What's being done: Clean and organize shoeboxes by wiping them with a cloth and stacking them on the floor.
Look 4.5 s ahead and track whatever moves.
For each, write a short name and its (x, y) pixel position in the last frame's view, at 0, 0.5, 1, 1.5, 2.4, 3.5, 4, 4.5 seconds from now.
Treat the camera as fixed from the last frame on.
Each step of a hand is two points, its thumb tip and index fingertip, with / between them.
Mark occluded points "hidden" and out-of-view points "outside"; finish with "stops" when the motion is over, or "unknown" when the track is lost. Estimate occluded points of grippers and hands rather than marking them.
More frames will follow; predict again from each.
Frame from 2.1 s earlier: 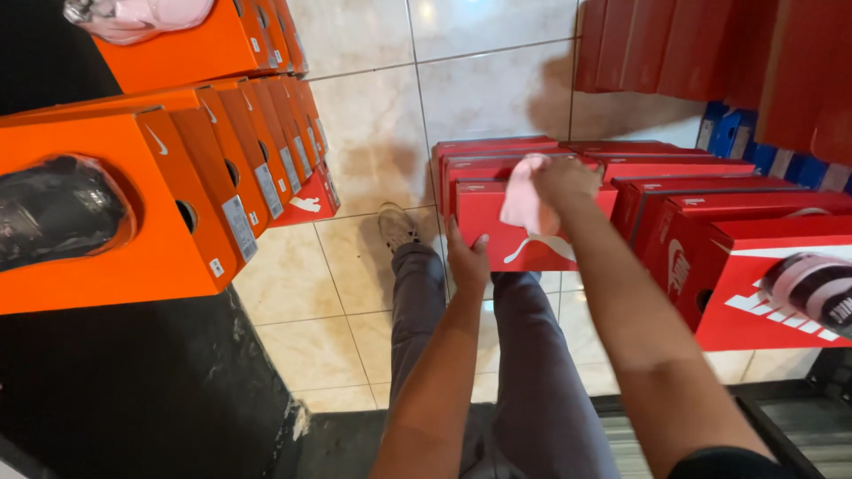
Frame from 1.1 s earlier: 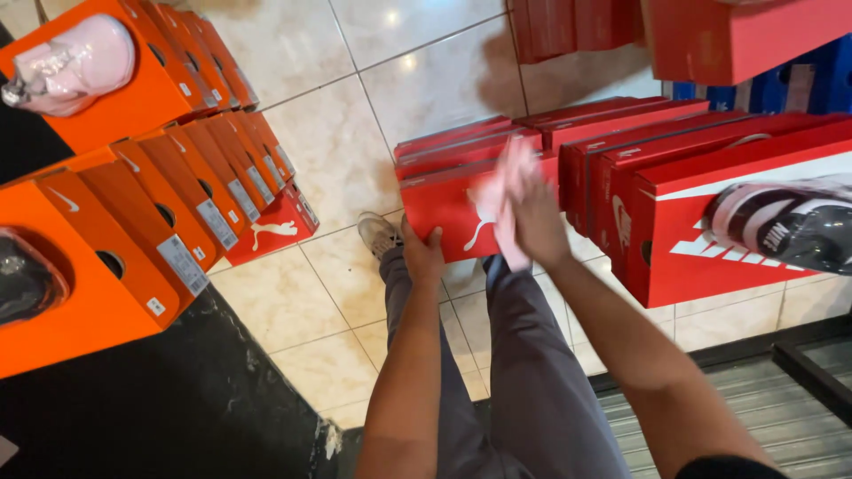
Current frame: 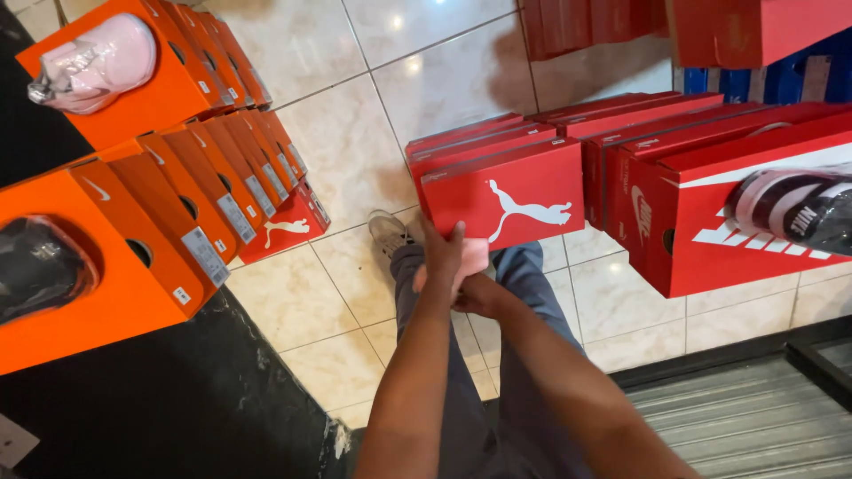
pink cloth: (466, 259) (419, 247) hidden hidden (471, 292) (401, 298) (419, 273) (269, 356)
red Puma shoebox: (506, 200) (516, 196) (512, 194) (520, 212) (515, 255) (508, 228) (493, 221) (308, 292)
left hand: (459, 220)/(419, 211) (410, 237)/(418, 229) (432, 216)/(428, 208) (434, 247)/(434, 218) (497, 298)/(487, 283) (386, 274)/(391, 263) (419, 236)/(417, 241) (254, 329)/(264, 319)
right hand: (455, 286)/(449, 288) (499, 226)/(520, 197) (523, 215)/(563, 145) (560, 212)/(619, 185) (589, 330)/(611, 308) (562, 255)/(588, 225) (523, 234)/(541, 220) (335, 322)/(351, 275)

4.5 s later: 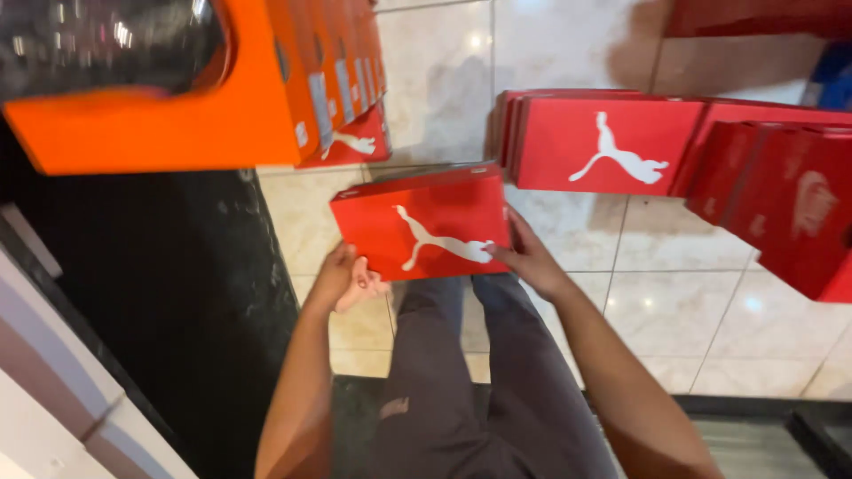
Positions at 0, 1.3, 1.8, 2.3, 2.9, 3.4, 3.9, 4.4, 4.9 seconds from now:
pink cloth: (362, 283) (325, 197) (475, 268) (640, 246) (650, 118) (600, 114) (604, 123) (679, 119) (668, 137)
red Puma shoebox: (426, 226) (365, 149) (367, 166) stops
red Puma shoebox: (607, 146) (607, 146) (607, 146) (607, 146) (607, 146) (607, 146) (607, 146) (607, 158) (594, 166)
left hand: (358, 248)/(367, 242) (326, 175)/(304, 164) (459, 261)/(470, 255) (622, 250)/(615, 226) (570, 143)/(556, 132) (574, 136)/(554, 126) (569, 142)/(553, 125) (575, 130)/(553, 120) (556, 141)/(536, 129)
right hand: (486, 251)/(505, 209) (422, 190)/(440, 175) (468, 276)/(482, 256) (627, 246)/(641, 240) (612, 146)/(644, 121) (604, 95)/(614, 108) (626, 103)/(628, 110) (703, 93)/(714, 87) (703, 118)/(688, 123)

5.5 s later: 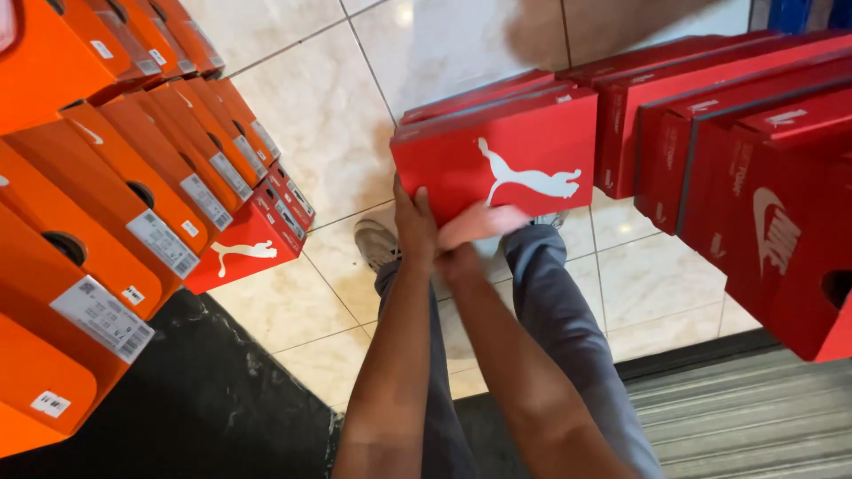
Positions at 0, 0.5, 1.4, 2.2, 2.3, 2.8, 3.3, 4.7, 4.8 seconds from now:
pink cloth: (479, 224) (449, 262) (407, 243) (539, 316) (547, 297) (568, 286) (574, 347) (342, 324) (314, 321)
red Puma shoebox: (498, 160) (498, 182) (507, 198) (538, 254) (542, 248) (538, 253) (549, 268) (259, 311) (231, 304)
left hand: (420, 183)/(397, 167) (442, 277)/(433, 252) (395, 244)/(398, 235) (490, 329)/(458, 308) (472, 324)/(439, 308) (459, 330)/(458, 313) (452, 331)/(466, 319) (196, 331)/(203, 314) (177, 318)/(181, 305)
right hand: (458, 207)/(450, 218) (451, 261)/(440, 260) (484, 215)/(476, 155) (559, 336)/(549, 297) (564, 324)/(554, 285) (578, 311)/(568, 292) (577, 326)/(554, 323) (323, 313)/(347, 273) (295, 307)/(319, 269)

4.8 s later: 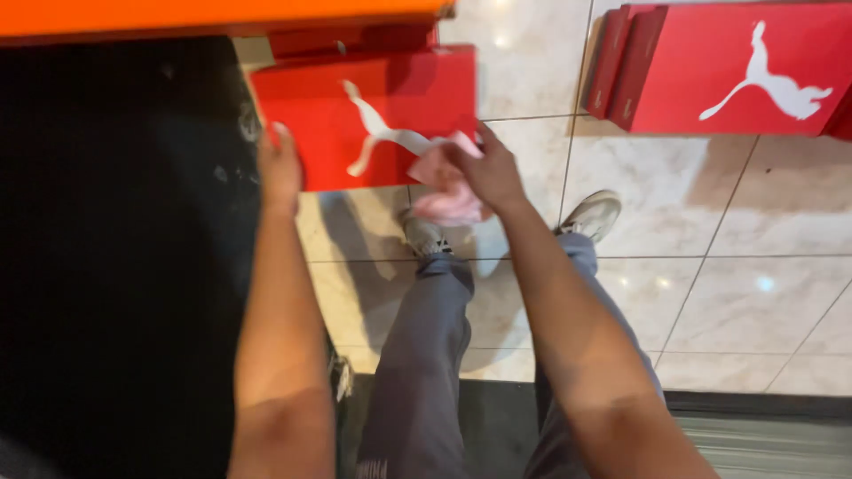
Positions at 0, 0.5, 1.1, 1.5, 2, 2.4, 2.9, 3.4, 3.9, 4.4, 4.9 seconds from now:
pink cloth: (446, 182) (398, 168) (575, 224) (696, 101) (741, 62) (604, 42) (676, 49) (725, 62) (635, 172) (563, 174) (565, 67)
red Puma shoebox: (369, 120) (314, 104) (305, 87) stops
red Puma shoebox: (739, 69) (739, 69) (739, 69) (739, 69) (739, 69) (739, 69) (739, 69) (638, 116) (652, 100) (677, 98) (660, 99)
left hand: (285, 121)/(279, 122) (244, 116)/(224, 102) (484, 180)/(479, 163) (595, 98)/(577, 69) (600, 80)/(581, 40) (597, 90)/(586, 52) (589, 81)/(577, 41) (591, 78)/(577, 38) (587, 75)/(570, 35) (600, 71)/(591, 22) (560, 96)/(556, 57)
right hand: (447, 147)/(475, 125) (409, 145)/(430, 127) (591, 224)/(595, 210) (682, 120)/(729, 87) (702, 51)/(733, 29) (612, 37)/(615, 28) (656, 62)/(659, 37) (708, 81)/(743, 44) (646, 160)/(630, 147) (600, 159)/(589, 150) (656, 71)/(689, 23)

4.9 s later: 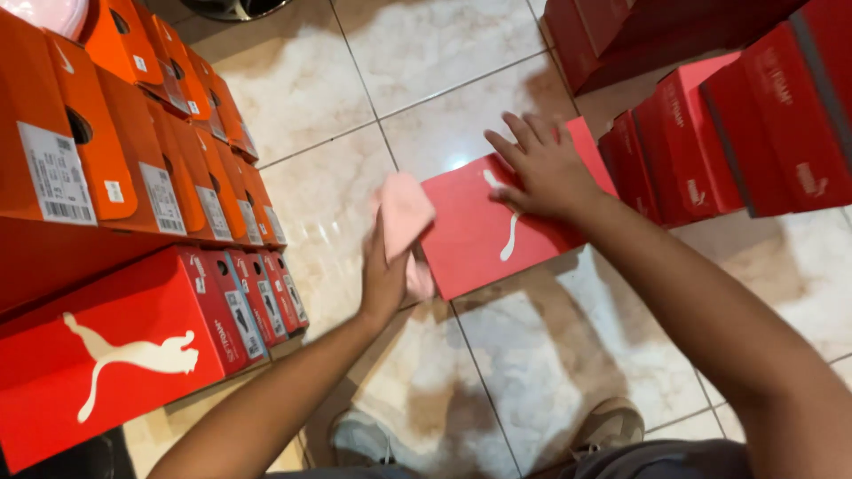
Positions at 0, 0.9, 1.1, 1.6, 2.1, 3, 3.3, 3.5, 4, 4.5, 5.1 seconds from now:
pink cloth: (406, 224) (392, 246) (452, 253) (617, 346) (597, 356) (614, 368) (696, 310) (563, 373) (402, 287) (452, 302) (282, 359)
red Puma shoebox: (513, 210) (520, 210) (540, 250) (589, 276) (605, 287) (599, 289) (600, 288) (604, 284) (534, 222) (529, 215) (429, 228)
left hand: (416, 249)/(395, 219) (397, 241)/(404, 229) (432, 280)/(442, 240) (618, 368)/(645, 356) (581, 397)/(636, 377) (596, 373)/(624, 377) (673, 314)/(697, 313) (547, 370)/(574, 382) (399, 248)/(397, 270) (446, 257)/(451, 252) (255, 298)/(272, 307)
right hand: (489, 191)/(490, 145) (522, 221)/(546, 161) (609, 283)/(626, 254) (696, 393)/(686, 373) (708, 423)/(690, 390) (716, 417)/(695, 391) (708, 410)/(691, 386) (709, 404)/(692, 371) (594, 204)/(605, 139) (588, 198)/(592, 191) (542, 230)/(524, 202)

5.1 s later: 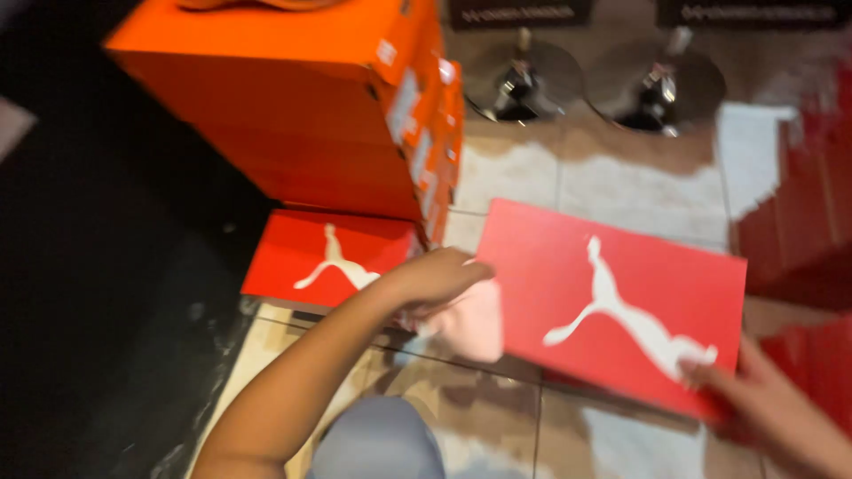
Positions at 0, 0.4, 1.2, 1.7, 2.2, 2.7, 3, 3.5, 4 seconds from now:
pink cloth: (463, 321) (288, 312) (226, 274) (299, 267) (734, 286) (634, 316) (629, 332) (637, 321) (605, 326)
red Puma shoebox: (610, 306) (417, 293) (321, 260) (333, 253) stops
left hand: (486, 270)/(473, 286) (306, 265)/(308, 287) (241, 246)/(238, 254) (282, 231)/(264, 253) (697, 260)/(700, 256) (572, 320)/(548, 300) (575, 334)/(550, 309) (579, 327)/(553, 301) (568, 329)/(551, 302)
right hand: (699, 368)/(689, 340) (495, 359)/(493, 306) (351, 329)/(396, 249) (480, 341)/(473, 301) (704, 285)/(679, 279) (598, 325)/(636, 302) (624, 304)/(647, 321) (640, 310)/(640, 305) (595, 343)/(595, 318)

